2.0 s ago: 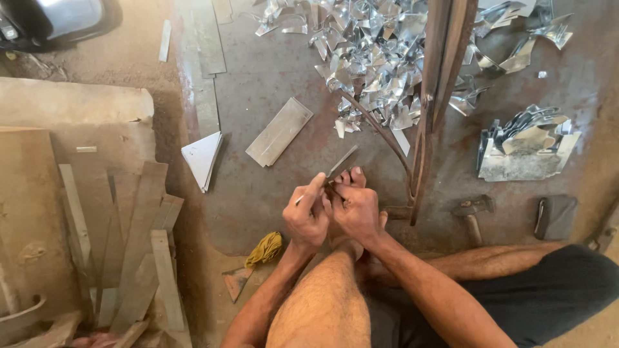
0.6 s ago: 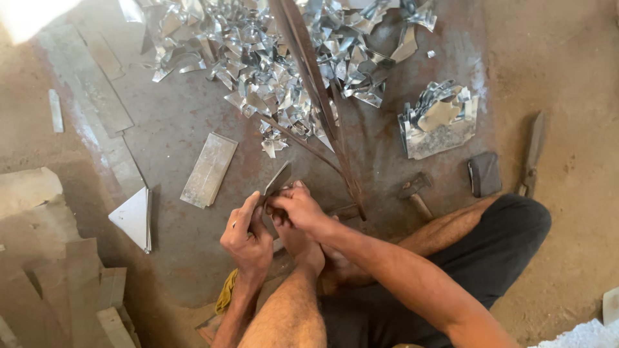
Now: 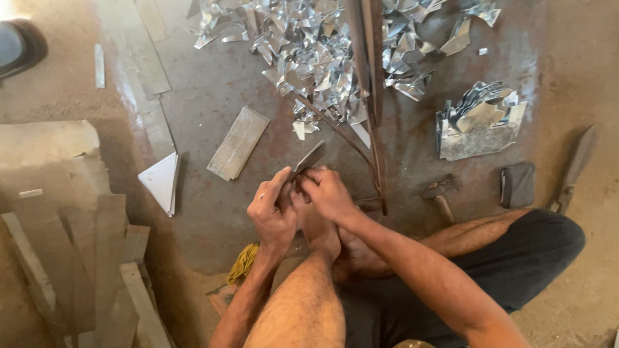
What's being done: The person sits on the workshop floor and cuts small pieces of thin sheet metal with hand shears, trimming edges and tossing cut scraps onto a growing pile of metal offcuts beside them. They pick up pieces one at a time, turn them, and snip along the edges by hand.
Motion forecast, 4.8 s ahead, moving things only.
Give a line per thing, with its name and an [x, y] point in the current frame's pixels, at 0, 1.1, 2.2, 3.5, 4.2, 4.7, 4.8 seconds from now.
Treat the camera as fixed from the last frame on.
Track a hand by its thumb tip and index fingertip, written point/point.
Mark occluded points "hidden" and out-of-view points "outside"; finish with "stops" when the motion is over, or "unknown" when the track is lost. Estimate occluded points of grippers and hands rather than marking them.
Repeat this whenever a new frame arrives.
shiny notched sheet metal piece: [299, 167] [313, 164] [305, 170] [302, 164] [283, 167] [133, 163] [153, 148]
rusty notched metal template: [301, 167] [303, 167] [306, 171] [306, 166] [274, 151] [250, 141] [250, 141]
left hand: [285, 186]/[285, 167] [295, 183]/[294, 168] [290, 187]/[290, 169] [288, 182]/[287, 164] [278, 173]/[276, 157] [123, 165]/[114, 155] [144, 160]/[134, 146]
right hand: [293, 180]/[296, 185] [309, 175]/[310, 184] [303, 184]/[308, 183] [302, 172]/[298, 181] [310, 159]/[288, 137] [284, 171]/[249, 100] [285, 178]/[253, 109]

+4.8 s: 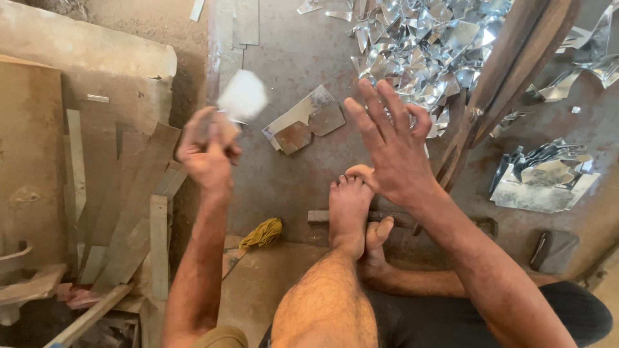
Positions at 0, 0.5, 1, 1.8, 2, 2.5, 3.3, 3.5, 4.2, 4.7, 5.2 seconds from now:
shiny notched sheet metal piece: [232, 108] [350, 152] [385, 157] [385, 167] [387, 167] [384, 162] [386, 164] [410, 174] [444, 103] stops
large rusty metal shears: [476, 114] [476, 114] [476, 114] [476, 114] [476, 114] [476, 114] [476, 114] [476, 114] [464, 130] [466, 132] [460, 127]
left hand: [220, 116]/[215, 100] [326, 157]/[330, 138] [347, 168]/[360, 149] [385, 198]/[372, 132] [386, 199]/[375, 133] [371, 190]/[368, 130] [381, 185]/[374, 117] [395, 189]/[409, 127] [435, 121]/[447, 50] [439, 123]/[456, 54] [439, 124]/[460, 53]
right hand: [348, 180]/[352, 104] [358, 177]/[403, 118] [376, 157]/[377, 151] [373, 176]/[371, 169] [375, 174]/[372, 166] [365, 174]/[366, 174] [393, 174]/[409, 125] [407, 191]/[460, 111] [401, 277]/[398, 271] [402, 275]/[395, 267] [402, 261]/[406, 236]

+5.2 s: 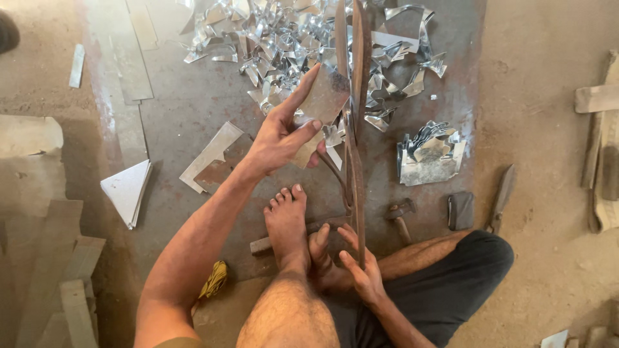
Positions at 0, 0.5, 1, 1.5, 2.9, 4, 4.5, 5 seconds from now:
shiny notched sheet metal piece: [319, 110] [317, 108] [317, 104] [314, 96] [322, 95] [328, 89] stops
left hand: [321, 126]/[316, 67] [318, 124]/[316, 64] [317, 118]/[319, 62] [315, 111]/[331, 51] [305, 84]/[303, 87] [317, 66]/[315, 67] [317, 62]/[320, 62] [330, 57]/[326, 55]
right hand: [342, 253]/[341, 231] [345, 255]/[341, 233] [344, 241]/[345, 218] [344, 242]/[347, 213] [344, 246]/[359, 211] [344, 232]/[358, 197] [343, 231]/[360, 198] [341, 230]/[366, 196]

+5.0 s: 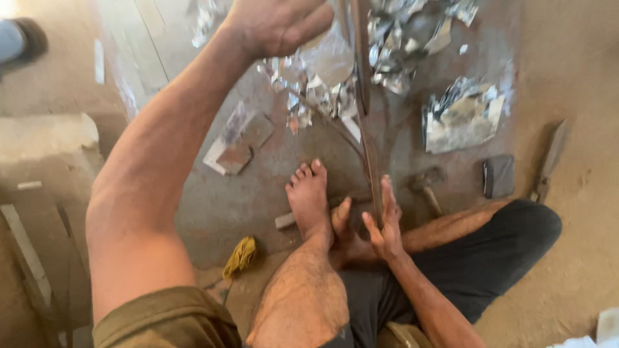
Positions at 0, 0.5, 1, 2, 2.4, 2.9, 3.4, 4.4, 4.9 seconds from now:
shiny notched sheet metal piece: [327, 50] [335, 206] [331, 151] [325, 78] [325, 74] [321, 68] [320, 67] [313, 63] [320, 58]
left hand: [328, 15]/[322, 14] [340, 184]/[332, 183] [317, 146]/[321, 124] [330, 97]/[313, 34] [328, 97]/[315, 34] [323, 93]/[316, 26] [318, 96]/[316, 32] [318, 102]/outside [301, 48]/[299, 54]
right hand: [360, 204]/[384, 168] [359, 225]/[360, 222] [343, 184]/[345, 194] [367, 236]/[363, 236] [367, 222]/[369, 197] [364, 212]/[368, 188] [365, 213]/[362, 197] [364, 211]/[360, 197] [365, 214]/[358, 201]

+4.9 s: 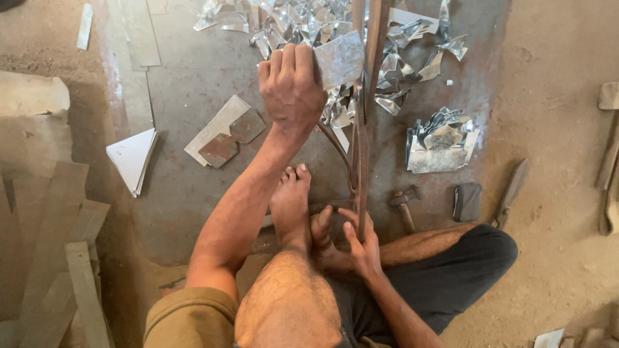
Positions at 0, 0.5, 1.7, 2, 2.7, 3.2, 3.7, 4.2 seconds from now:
shiny notched sheet metal piece: [329, 64] [333, 61] [335, 71] [335, 63] [240, 156] [170, 175] [174, 187] [174, 187]
rusty notched metal template: [233, 138] [233, 138] [233, 138] [233, 138] [233, 138] [233, 138] [233, 138] [201, 102]
small bunch of rectangular metal blanks: [219, 128] [219, 128] [219, 128] [219, 128] [219, 128] [219, 128] [219, 128] [218, 113]
left hand: [310, 52]/[307, 57] [316, 38]/[310, 44] [325, 40]/[326, 43] [326, 28]/[328, 32] [268, 166]/[219, 134] [183, 164]/[145, 154] [241, 137]/[205, 96] [225, 123]/[209, 103]
right hand: [345, 225]/[340, 211] [344, 219]/[358, 189] [342, 230]/[349, 200] [344, 227]/[362, 196] [345, 205]/[365, 181] [342, 203]/[358, 181] [349, 206]/[360, 187] [350, 203]/[360, 186]

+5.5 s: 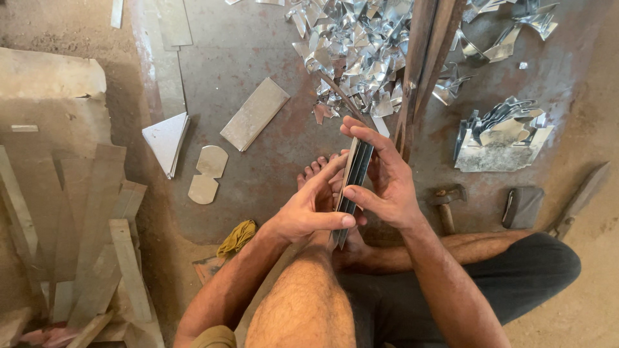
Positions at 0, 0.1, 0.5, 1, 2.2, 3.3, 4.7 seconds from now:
rusty notched metal template: [356, 189] [356, 188] [355, 188] [351, 181] [367, 191] [402, 168] outside
small bunch of rectangular metal blanks: [350, 189] [350, 188] [349, 187] [347, 180] [363, 191] [402, 167] outside
large rusty metal shears: [412, 89] [412, 89] [412, 89] [412, 89] [412, 89] [412, 89] [408, 101]
left hand: [349, 220]/[354, 153] [349, 220]/[354, 153] [346, 217]/[349, 153] [346, 212]/[349, 151] [364, 229]/[378, 159] [381, 220]/[397, 133] outside
right hand: [346, 192]/[355, 130] [346, 190]/[354, 130] [348, 188]/[353, 129] [363, 203]/[375, 110] [342, 231]/[370, 183] [391, 179]/[389, 177] [370, 253]/[372, 241]

